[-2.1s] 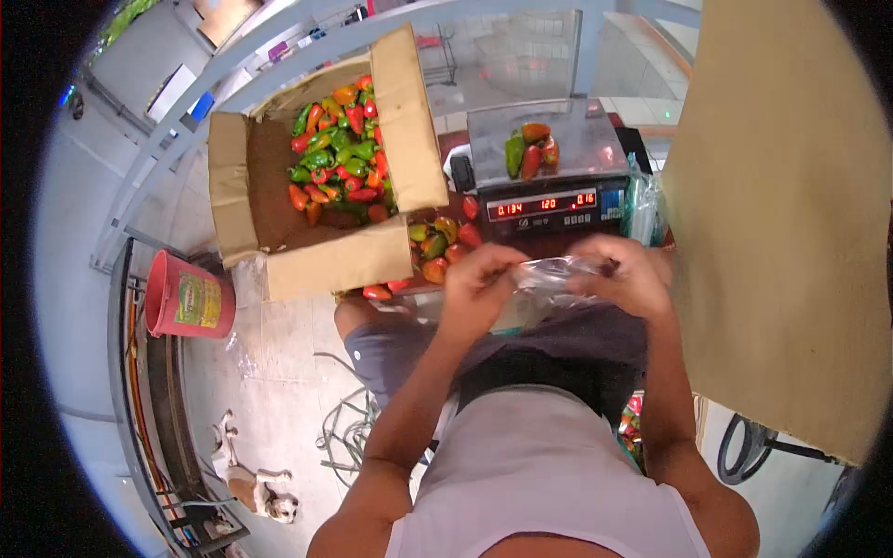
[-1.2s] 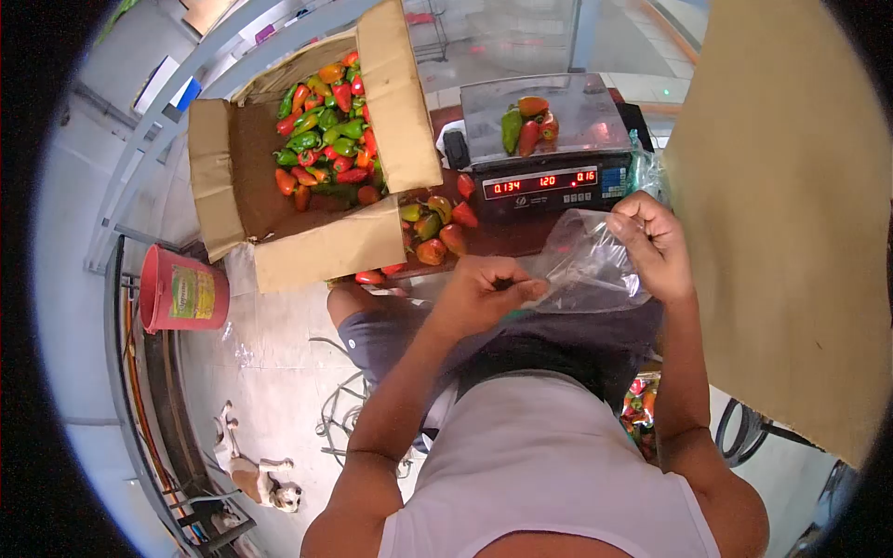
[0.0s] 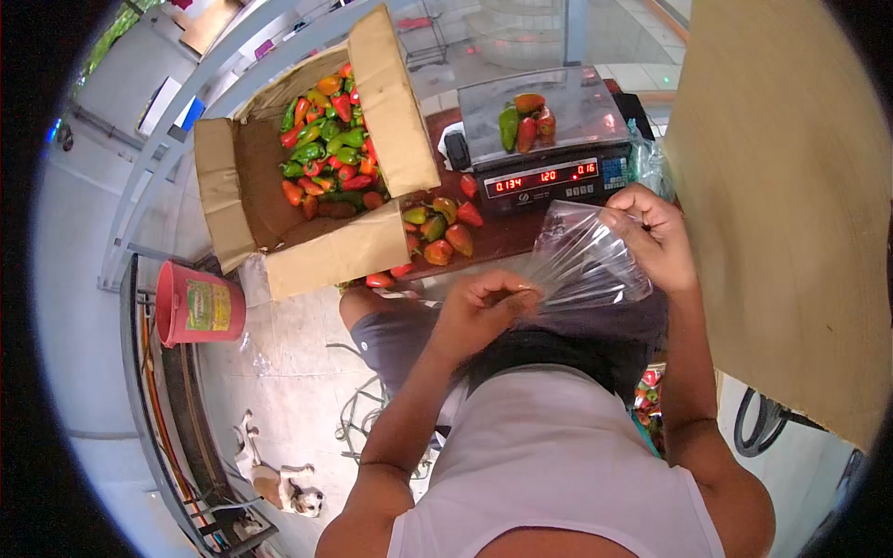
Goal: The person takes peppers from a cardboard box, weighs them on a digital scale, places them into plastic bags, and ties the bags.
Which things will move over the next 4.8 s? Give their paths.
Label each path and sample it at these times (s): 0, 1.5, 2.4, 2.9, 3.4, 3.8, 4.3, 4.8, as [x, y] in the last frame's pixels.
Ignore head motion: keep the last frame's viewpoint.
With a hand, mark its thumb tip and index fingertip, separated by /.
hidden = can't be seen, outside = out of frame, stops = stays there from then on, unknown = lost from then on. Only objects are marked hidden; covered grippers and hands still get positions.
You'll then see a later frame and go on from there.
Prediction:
clear plastic bag: [586, 259] [516, 253] [530, 273] [537, 276] [543, 278] [597, 231] [589, 222] [581, 225]
left hand: [534, 287]/[528, 309] [517, 275]/[514, 273] [500, 256]/[498, 254] [509, 261]/[507, 249] [518, 297]/[510, 297] [331, 169]/[333, 153] [337, 152]/[326, 124] [283, 128]/[284, 122]
right hand: [606, 216]/[608, 217] [555, 269]/[561, 271] [555, 270]/[569, 271] [566, 274]/[565, 257] [574, 274]/[553, 260] [619, 245]/[618, 225] [611, 231]/[612, 222] [601, 234]/[599, 219]

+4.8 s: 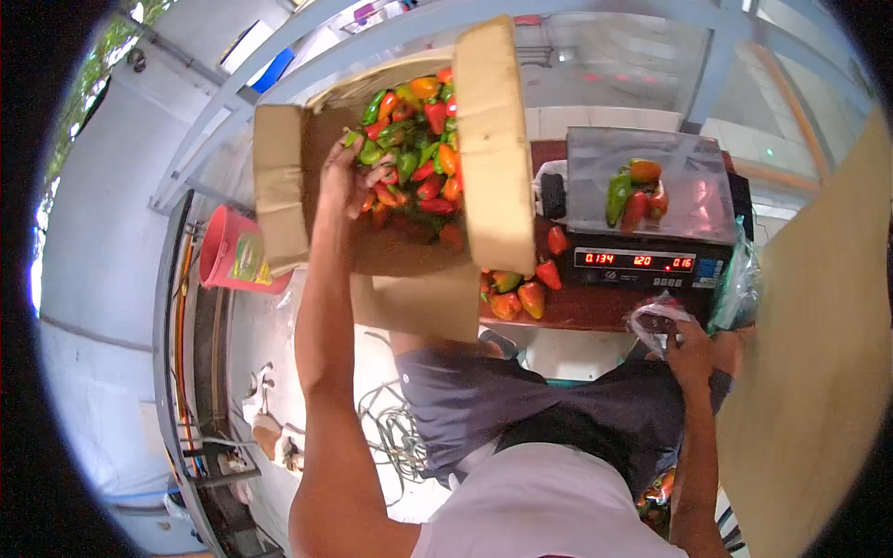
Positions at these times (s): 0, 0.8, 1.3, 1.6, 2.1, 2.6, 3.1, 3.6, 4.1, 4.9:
clear plastic bag: [657, 321] [649, 309] [646, 310] [649, 309] [663, 316] [660, 309] [658, 322] [648, 317] [642, 314] [667, 256]
small green pepper: [352, 141] [653, 183] [654, 185] [653, 184] [660, 309] [653, 308] hidden hidden hidden hidden
bunch of green, orange and red peppers: [636, 193] [636, 193] [636, 193] [636, 193] [636, 193] [643, 193] [646, 323] [649, 312] [624, 325] [659, 251]
red pepper: [635, 211] [635, 211] [635, 211] [635, 211] [635, 211] [633, 278] [623, 352] [613, 368] [598, 389] hidden
left hand: [360, 140]/[362, 130] [648, 195]/[650, 171] [656, 190]/[655, 163] [652, 192]/[651, 167] [657, 310]/[673, 287] [662, 219]/[661, 189] [656, 292]/[670, 312] [654, 327]/[654, 308] [612, 335]/[635, 319] [573, 345]/[578, 341]
right hand: [673, 337]/[677, 321] [667, 330]/[668, 308] [664, 331]/[666, 306] [661, 336]/[668, 302] [663, 336]/[679, 300] [663, 336]/[683, 296] [660, 350]/[679, 306] [668, 334]/[682, 295] [672, 313]/[676, 273] [678, 270]/[672, 247]

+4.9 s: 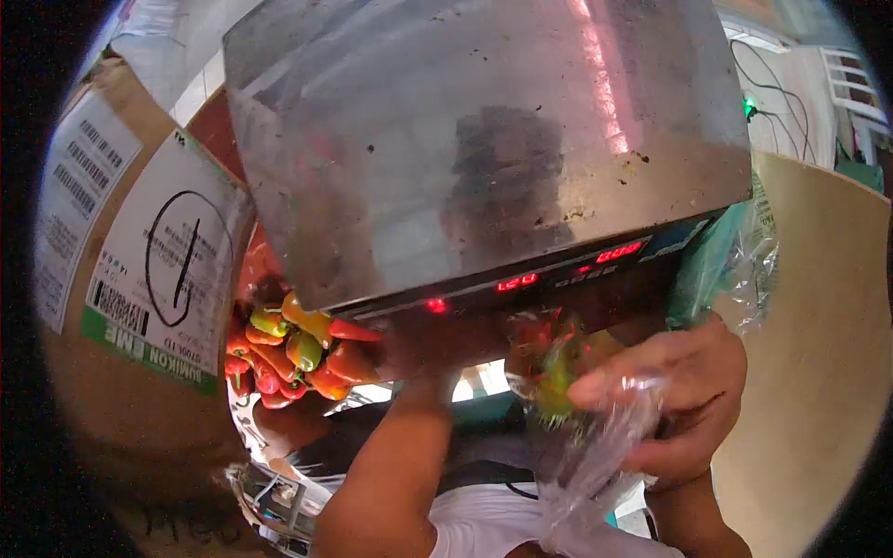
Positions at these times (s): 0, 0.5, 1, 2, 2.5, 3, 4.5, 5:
clear plastic bag: [579, 418] outside hidden hidden outside hidden hidden outside
bunch of green, orange and red peppers: [555, 365] outside hidden hidden outside hidden hidden outside
left hand: [465, 278]/[470, 267] [467, 502]/[484, 487] unknown
right hand: [608, 472]/[596, 396] [594, 500]/[587, 499] unknown

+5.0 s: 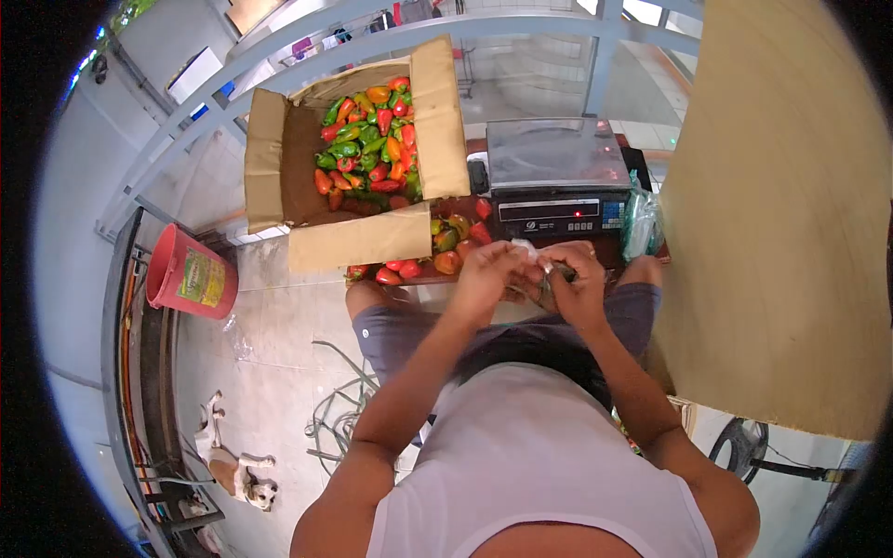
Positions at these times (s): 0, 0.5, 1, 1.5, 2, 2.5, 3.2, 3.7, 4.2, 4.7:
clear plastic bag: [537, 276] [542, 277] [557, 304] [660, 360] [622, 461] [645, 419] hidden hidden hidden hidden
clear plastic bag: hidden hidden hidden hidden hidden [646, 219] [563, 252] [500, 237] [534, 273] [554, 280]
bunch of green, orange and red peppers: [547, 286] [548, 304] [549, 322] [656, 360] [620, 465] [644, 421] hidden hidden hidden hidden
left hand: [529, 256]/[529, 256] [551, 275]/[544, 262] [548, 297]/[548, 287] [616, 323]/[625, 306] [634, 248]/[630, 247] [650, 226]/[648, 224] [502, 277]/[509, 282] [453, 282]/[445, 246] [489, 306]/[496, 283] [514, 295]/[517, 288]
right hand: [548, 264]/[545, 252] [553, 263]/[551, 258] [564, 297]/[570, 281] [687, 357]/[658, 336] [640, 465]/[641, 464] [643, 255]/[646, 239] [627, 229]/[578, 209] [529, 243]/[520, 233] [566, 214]/[555, 217] [575, 225]/[566, 216]

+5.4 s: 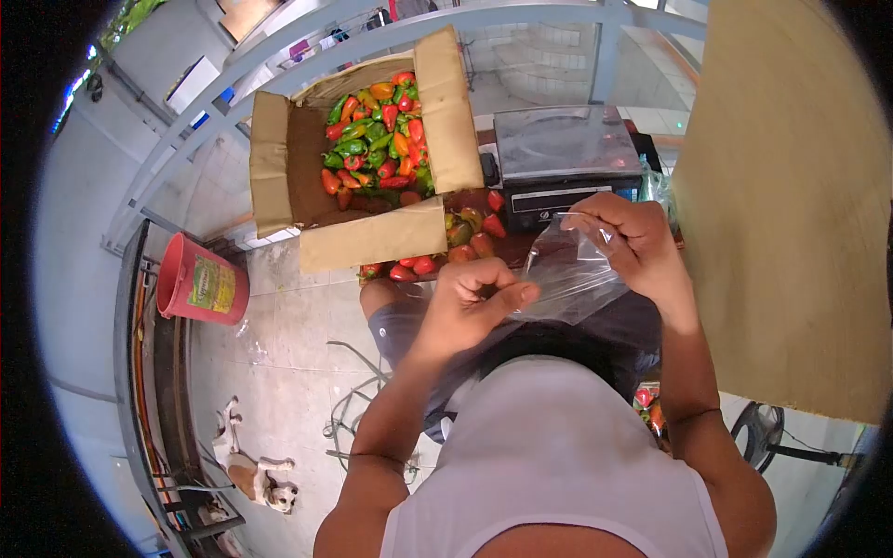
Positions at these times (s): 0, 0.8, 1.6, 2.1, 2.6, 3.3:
clear plastic bag: [569, 272] [567, 282] [520, 273] [542, 273] [541, 282] [537, 290]
left hand: [530, 292]/[520, 303] [513, 308]/[525, 282] [508, 283]/[500, 292] [516, 292]/[513, 290] [515, 282]/[508, 273] [509, 276]/[508, 264]
right hand: [585, 227]/[577, 217] [573, 247]/[566, 235] [565, 269]/[560, 268] [573, 266]/[581, 266] [564, 276]/[571, 272] [566, 297]/[558, 277]

